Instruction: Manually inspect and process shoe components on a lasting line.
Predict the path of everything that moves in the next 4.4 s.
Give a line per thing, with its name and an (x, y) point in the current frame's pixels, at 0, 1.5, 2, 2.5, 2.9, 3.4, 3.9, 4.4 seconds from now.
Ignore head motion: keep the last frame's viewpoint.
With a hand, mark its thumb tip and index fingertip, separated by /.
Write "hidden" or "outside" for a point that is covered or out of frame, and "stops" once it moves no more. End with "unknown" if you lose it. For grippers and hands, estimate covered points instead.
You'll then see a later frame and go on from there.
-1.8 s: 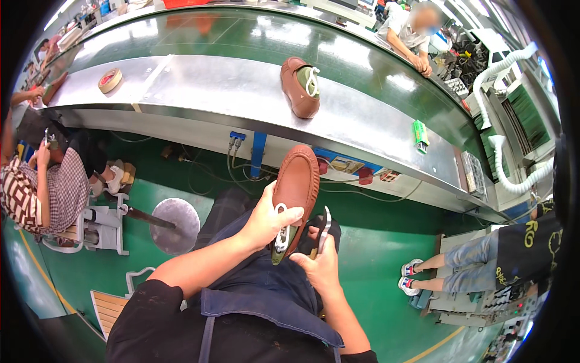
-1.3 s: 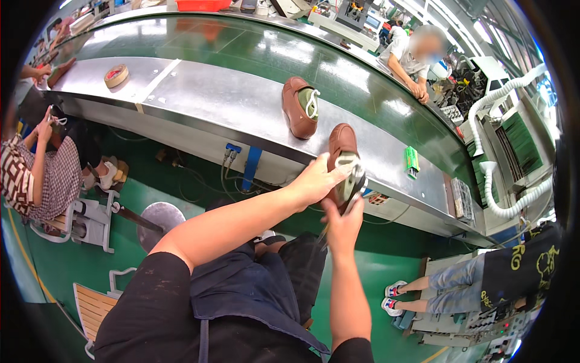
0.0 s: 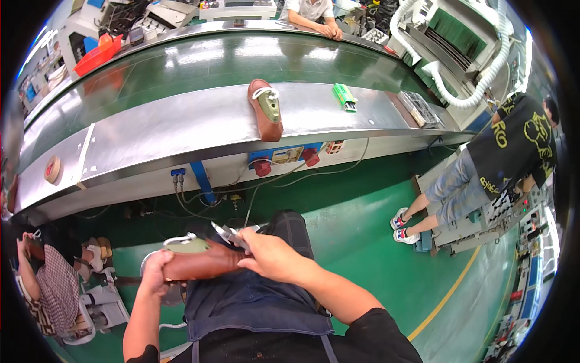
brown moccasin on green last: (198, 260) (242, 259) (246, 261) (245, 262) (244, 260) (245, 289) (243, 292) (246, 276)
lasting pliers with yellow handles: (237, 240) (280, 244) (270, 257) (271, 255) (279, 269) (301, 326) (302, 329) (292, 300)
left hand: (169, 253)/(179, 254) (241, 234)/(243, 214) (251, 240)/(253, 217) (253, 241)/(256, 221) (259, 264)/(259, 236) (280, 319)/(276, 301) (281, 324)/(277, 299) (268, 294)/(266, 263)
right hand: (240, 267)/(240, 238) (263, 259)/(277, 239) (272, 266)/(262, 256) (267, 260)/(268, 258) (273, 281)/(275, 268) (286, 323)/(280, 314) (291, 326)/(283, 317) (284, 308)/(282, 297)

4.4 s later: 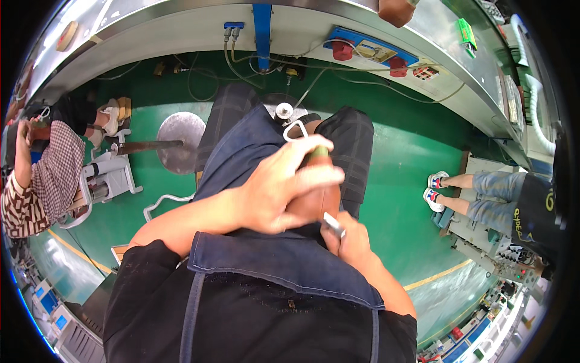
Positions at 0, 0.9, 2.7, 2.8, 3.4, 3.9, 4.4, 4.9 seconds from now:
brown moccasin on green last: (315, 191) (303, 155) (295, 145) (295, 147) (294, 147) (292, 146) (277, 145) (283, 141)
lasting pliers with yellow handles: (335, 227) (357, 142) (321, 146) (318, 148) (317, 148) (317, 157) (301, 151) (337, 122)
left hand: (316, 212)/(341, 173) (327, 137)/(329, 100) (293, 143)/(279, 116) (293, 146)/(276, 122) (291, 117)/(280, 105) (288, 136)/(275, 117) (263, 136)/(264, 121) (275, 125)/(275, 109)
right hand: (321, 231)/(326, 218) (343, 157)/(363, 118) (306, 97)/(302, 101) (309, 101)/(303, 104) (309, 124)/(308, 120) (296, 138)/(304, 130) (290, 147)/(298, 132) (330, 134)/(326, 117)

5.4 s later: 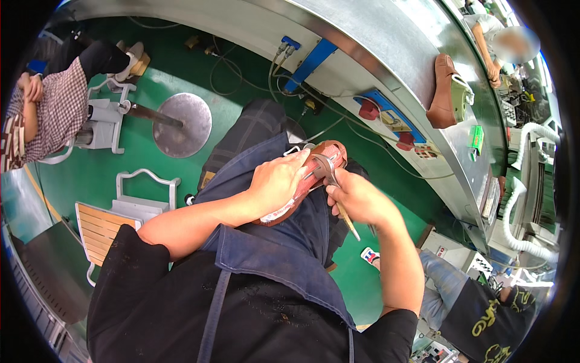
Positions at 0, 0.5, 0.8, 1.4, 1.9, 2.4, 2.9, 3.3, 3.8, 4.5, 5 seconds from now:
brown moccasin on green last: (304, 181) (301, 184) (298, 183) (298, 182) (300, 185) (299, 184) (302, 185) (300, 182) (298, 186) (288, 175) (286, 172)
lasting pliers with yellow handles: (333, 186) (324, 183) (329, 190) (339, 150) (328, 164) (319, 171) (312, 186) (315, 212) (304, 198) (321, 207) (306, 198)
left hand: (304, 168)/(305, 151) (303, 168)/(306, 150) (312, 160)/(317, 149) (311, 165)/(312, 147) (309, 167)/(311, 148) (303, 173)/(308, 150) (296, 190)/(293, 158) (285, 184)/(284, 160) (281, 188)/(293, 187) (271, 166)/(285, 179) (270, 161)/(285, 175)
right hand: (330, 190)/(329, 188) (321, 191)/(330, 188) (325, 194)/(330, 192) (348, 174)/(341, 135) (333, 184)/(329, 150) (322, 191)/(321, 157) (313, 200)/(322, 166) (313, 220)/(310, 209) (314, 212)/(316, 197) (299, 207)/(304, 198) (296, 209)/(300, 194)

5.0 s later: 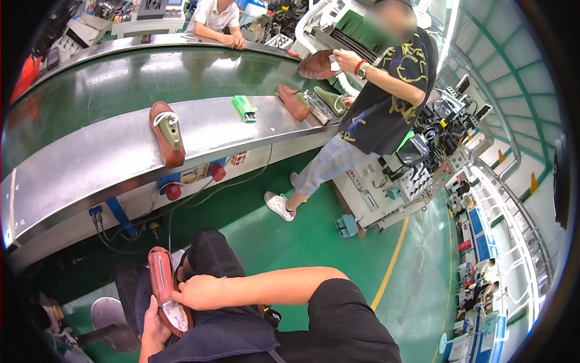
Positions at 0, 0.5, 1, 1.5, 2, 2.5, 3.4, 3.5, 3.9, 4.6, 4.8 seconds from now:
brown moccasin on green last: (167, 290) (166, 290) (167, 290) (177, 284) (179, 285) (180, 285) (179, 286) (180, 286) (186, 264) (191, 261) (189, 259)
lasting pliers with yellow handles: (186, 292) (182, 292) (190, 308) (172, 276) (161, 294) (157, 289) (177, 248) (196, 245) (228, 250) (231, 237) (227, 249)
left hand: (151, 295)/(170, 292) (149, 294)/(168, 292) (161, 301)/(171, 298) (193, 305)/(187, 291) (199, 309)/(191, 299) (198, 307)/(192, 297) (177, 288)/(184, 287) (171, 284)/(187, 285) (185, 271)/(202, 275) (187, 254)/(180, 252) (187, 251)/(178, 252)
right hand: (189, 304)/(181, 294) (189, 302)/(180, 292) (193, 312)/(197, 314) (196, 286)/(160, 267) (192, 298)/(157, 298) (189, 295)/(154, 293) (183, 264)/(174, 244) (196, 264)/(196, 252) (222, 259)/(222, 254) (221, 245)/(228, 241) (220, 252)/(219, 250)

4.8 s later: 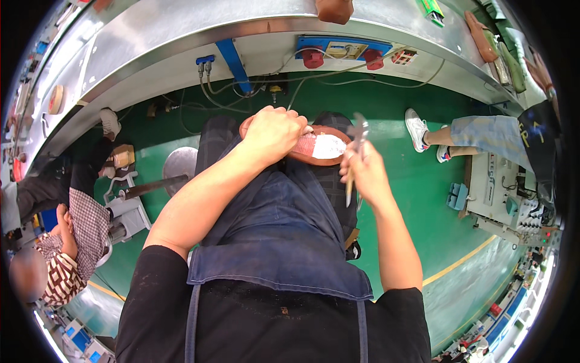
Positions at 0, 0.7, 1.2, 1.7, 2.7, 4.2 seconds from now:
brown moccasin on green last: (304, 143) (292, 140) (291, 141) (295, 146) (297, 145) (292, 140)
lasting pliers with yellow handles: (355, 152) (320, 168) (294, 157) (297, 164) (314, 147) (278, 128)
left hand: (307, 133)/(294, 130) (263, 127)/(263, 115) (264, 132)/(263, 117) (265, 160)/(276, 126) (281, 159)/(297, 135) (266, 157)/(249, 101)
right hand: (346, 153)/(345, 149) (315, 168)/(308, 162) (285, 155)/(280, 157) (292, 168)/(288, 166) (322, 163)/(323, 123) (290, 151)/(278, 109)

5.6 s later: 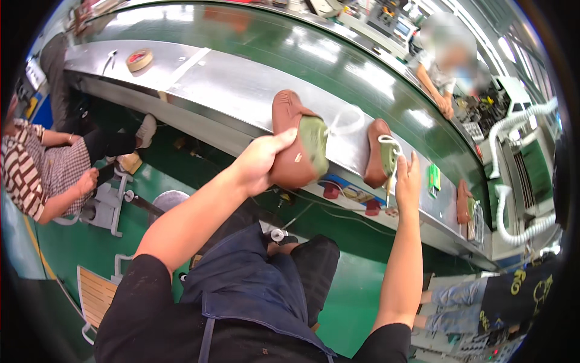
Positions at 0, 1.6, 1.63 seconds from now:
brown moccasin on green last: (297, 141) (309, 72) (312, 70)
lasting pliers with yellow handles: (392, 179) (391, 165) (391, 165)
left hand: (297, 132)/(312, 143) (306, 65)/(306, 69) (301, 58)/(301, 60)
right hand: (398, 162)/(412, 156) (348, 116)/(346, 114) (346, 116)/(344, 114)

